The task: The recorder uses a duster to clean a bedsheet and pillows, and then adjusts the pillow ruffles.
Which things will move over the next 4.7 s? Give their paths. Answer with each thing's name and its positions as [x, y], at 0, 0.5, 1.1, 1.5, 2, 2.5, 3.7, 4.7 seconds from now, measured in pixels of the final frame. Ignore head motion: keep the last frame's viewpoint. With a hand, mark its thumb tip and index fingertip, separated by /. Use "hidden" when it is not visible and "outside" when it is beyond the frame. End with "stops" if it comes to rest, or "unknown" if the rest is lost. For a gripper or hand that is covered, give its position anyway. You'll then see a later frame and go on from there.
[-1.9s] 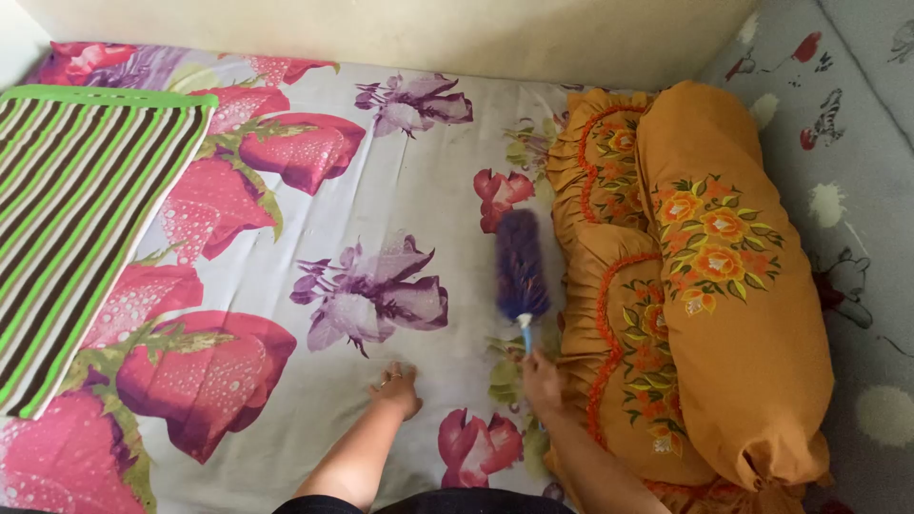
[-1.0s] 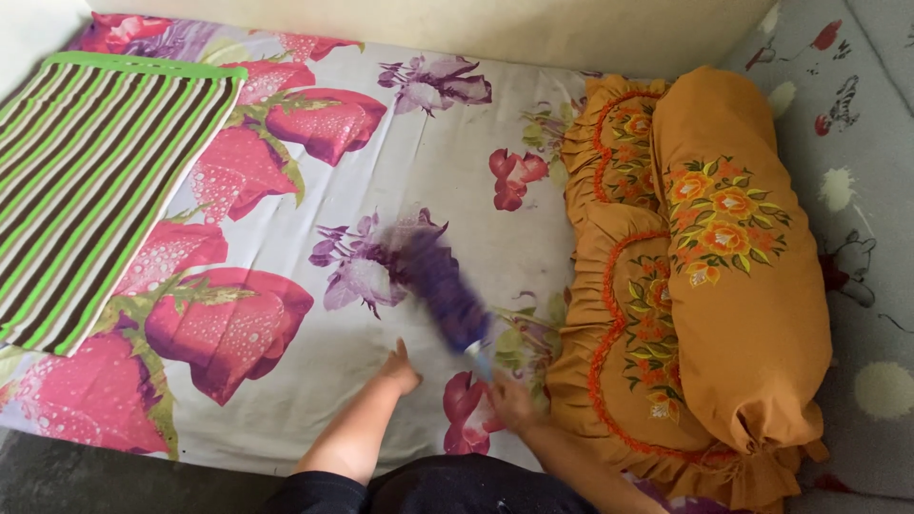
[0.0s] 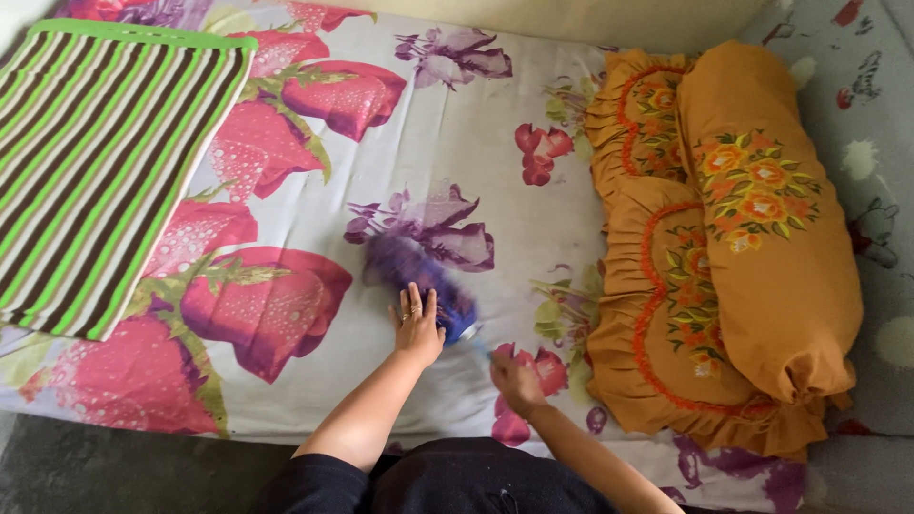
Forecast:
blue-purple feather duster: [433, 296] [404, 302] [441, 277] [379, 312] [355, 419] [539, 315] [452, 296] [537, 244]
left hand: [441, 329]/[431, 290] [375, 368]/[378, 338] [373, 345]/[353, 300] [351, 329]/[360, 288] [356, 383]/[355, 368] [433, 355]/[448, 319] [416, 353]/[422, 343] [429, 321]/[442, 293]
right hand: [490, 370]/[486, 358] [456, 375]/[451, 364] [466, 355]/[462, 357] [437, 371]/[438, 370] [412, 430]/[417, 432] [527, 396]/[529, 401] [500, 360]/[498, 371] [528, 313]/[522, 318]

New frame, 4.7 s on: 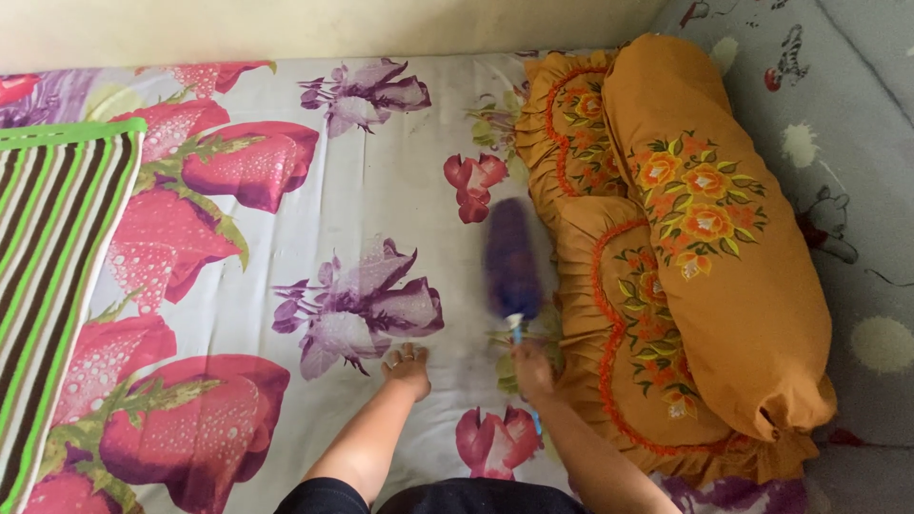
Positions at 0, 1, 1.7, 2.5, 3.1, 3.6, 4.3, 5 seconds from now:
blue-purple feather duster: [514, 273] [503, 231] [513, 183] [509, 159] [509, 169] [515, 224] [528, 263] [522, 298]
left hand: [413, 382]/[422, 346] [429, 338]/[428, 306] [450, 338]/[436, 294] [448, 337]/[434, 294] [450, 337]/[436, 295] [447, 342]/[435, 302] [438, 398]/[438, 371] [427, 436]/[427, 414]
right hand: [518, 348]/[512, 354] [527, 298]/[519, 307] [526, 261]/[522, 256] [507, 221]/[501, 222] [510, 236]/[504, 240] [541, 306]/[538, 300] [545, 354]/[540, 348] [546, 388]/[537, 390]

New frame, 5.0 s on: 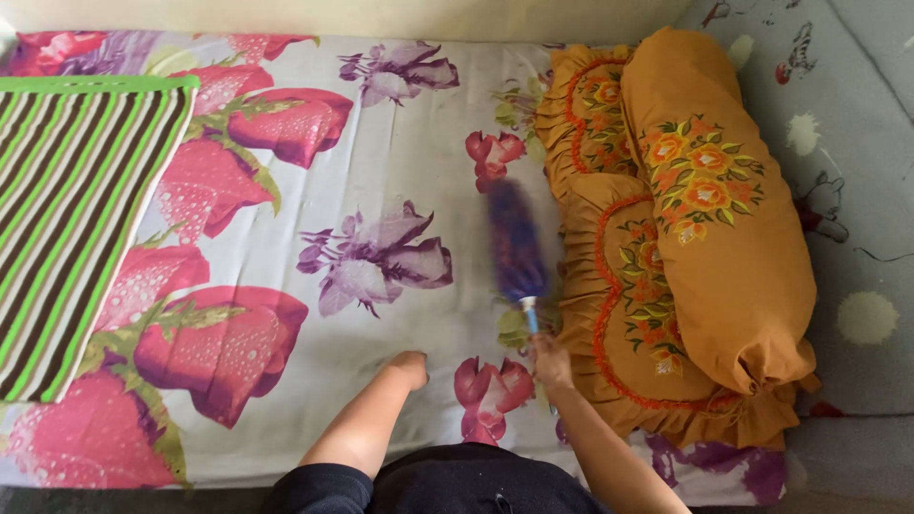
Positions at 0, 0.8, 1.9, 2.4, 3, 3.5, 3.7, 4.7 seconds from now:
blue-purple feather duster: [518, 254] [543, 266] [471, 262] [460, 262] [448, 267] [471, 287] [408, 279] [371, 273]
left hand: [421, 376]/[423, 359] [418, 385]/[418, 374] [480, 358]/[482, 383] [466, 352]/[474, 377] [441, 357]/[447, 381] [421, 370]/[415, 391] [386, 377]/[389, 401] [363, 379]/[369, 401]
right hand: [536, 337]/[527, 340] [535, 340]/[528, 343] [476, 337]/[471, 336] [456, 334]/[457, 346] [436, 339]/[438, 349] [427, 348]/[426, 357] [385, 355]/[386, 363] [362, 356]/[361, 351]

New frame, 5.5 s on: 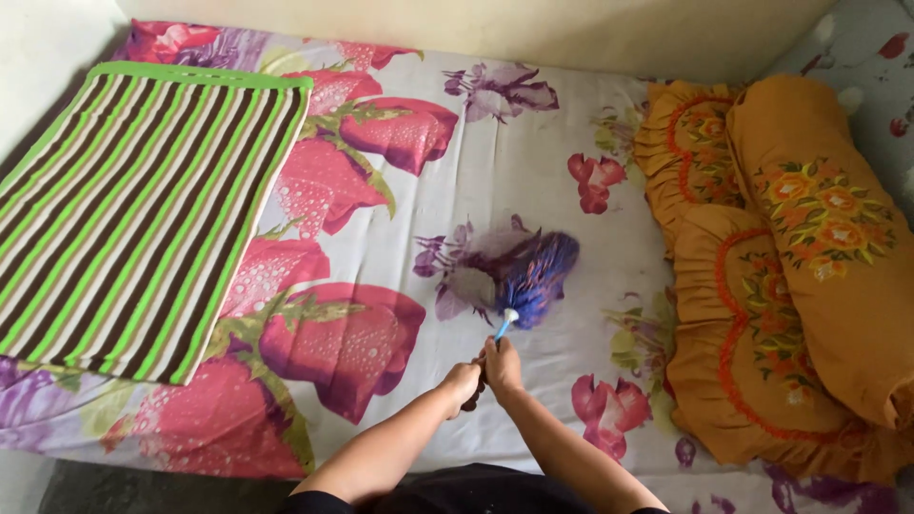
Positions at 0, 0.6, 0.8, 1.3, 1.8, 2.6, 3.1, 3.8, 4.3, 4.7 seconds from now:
blue-purple feather duster: [531, 284] [537, 248] [517, 256] [538, 255] [497, 236] [502, 283] [445, 252] [442, 250] [408, 292] [467, 274]
left hand: [481, 358]/[480, 380] [490, 331]/[491, 349] [487, 339]/[491, 356] [492, 335]/[496, 348] [485, 333]/[498, 345] [451, 356]/[448, 372] [419, 351]/[419, 367] [425, 359]/[433, 373] [347, 376]/[368, 349] [349, 379]/[372, 356]
right hand: [489, 337]/[484, 349] [497, 309]/[494, 319] [486, 314]/[484, 325] [502, 310]/[497, 316] [488, 309]/[482, 313] [456, 336]/[454, 334] [420, 322]/[416, 322] [435, 331]/[431, 331] [425, 374]/[422, 374] [454, 344]/[452, 349]

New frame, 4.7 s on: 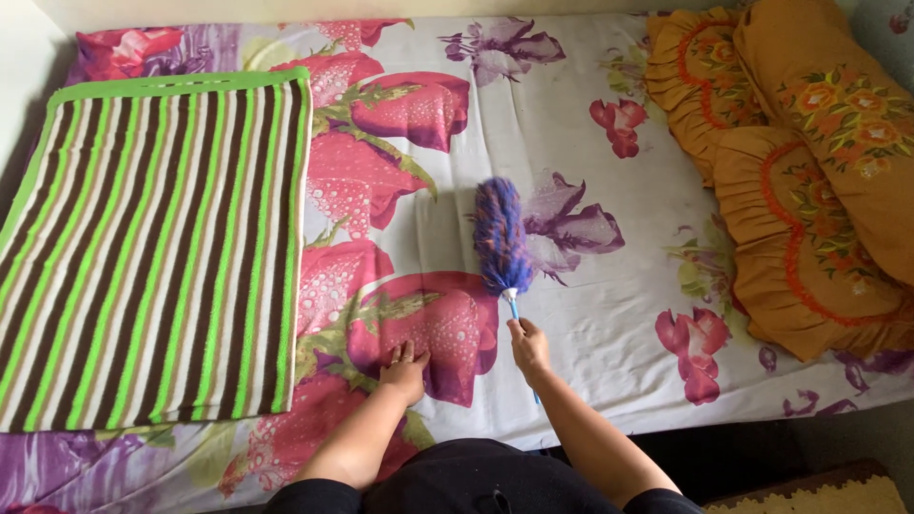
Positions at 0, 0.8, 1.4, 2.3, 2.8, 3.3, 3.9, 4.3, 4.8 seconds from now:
blue-purple feather duster: [504, 250] [480, 273] [583, 250] [489, 239] [593, 181] [566, 134] [462, 156] [486, 137] [440, 163]
left hand: [414, 379]/[429, 351] [423, 380]/[429, 350] [425, 367]/[420, 352] [464, 287]/[429, 253] [481, 270]/[429, 244] [487, 273]/[434, 251] [487, 270]/[436, 251] [488, 272]/[439, 252] [465, 274]/[421, 250]
right hand: [509, 321]/[505, 326] [500, 346]/[499, 345] [560, 313]/[551, 312] [521, 303]/[513, 306] [572, 239]/[565, 238] [566, 197]/[559, 198] [505, 201]/[498, 202] [499, 192]/[494, 192] [488, 213]/[481, 215]

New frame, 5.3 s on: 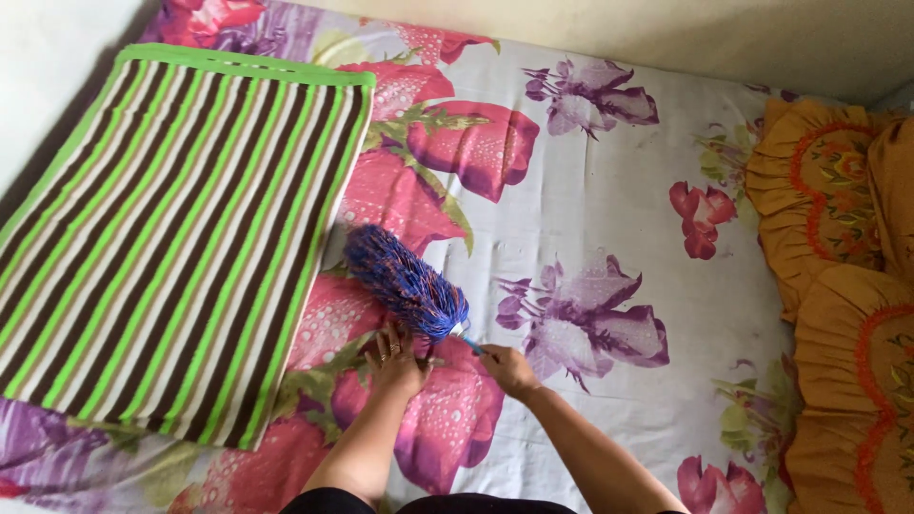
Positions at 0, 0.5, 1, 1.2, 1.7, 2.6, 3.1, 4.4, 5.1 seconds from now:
blue-purple feather duster: [416, 291] [470, 276] [474, 270] [430, 303] [384, 421] [444, 308] [366, 331] [209, 380] [175, 370]
left hand: [434, 361]/[407, 320] [400, 399]/[389, 356] [381, 414]/[371, 385] [348, 381]/[320, 367] [273, 346]/[231, 347] [303, 424]/[287, 382] [293, 430]/[282, 389] [223, 404]/[221, 387] [200, 426]/[207, 401]
right hand: [483, 354]/[479, 350] [488, 362]/[482, 356] [481, 341]/[477, 348] [460, 384]/[456, 387] [464, 451]/[469, 447] [463, 386]/[463, 390] [417, 402]/[412, 404] [287, 436]/[292, 440] [247, 431]/[252, 433]

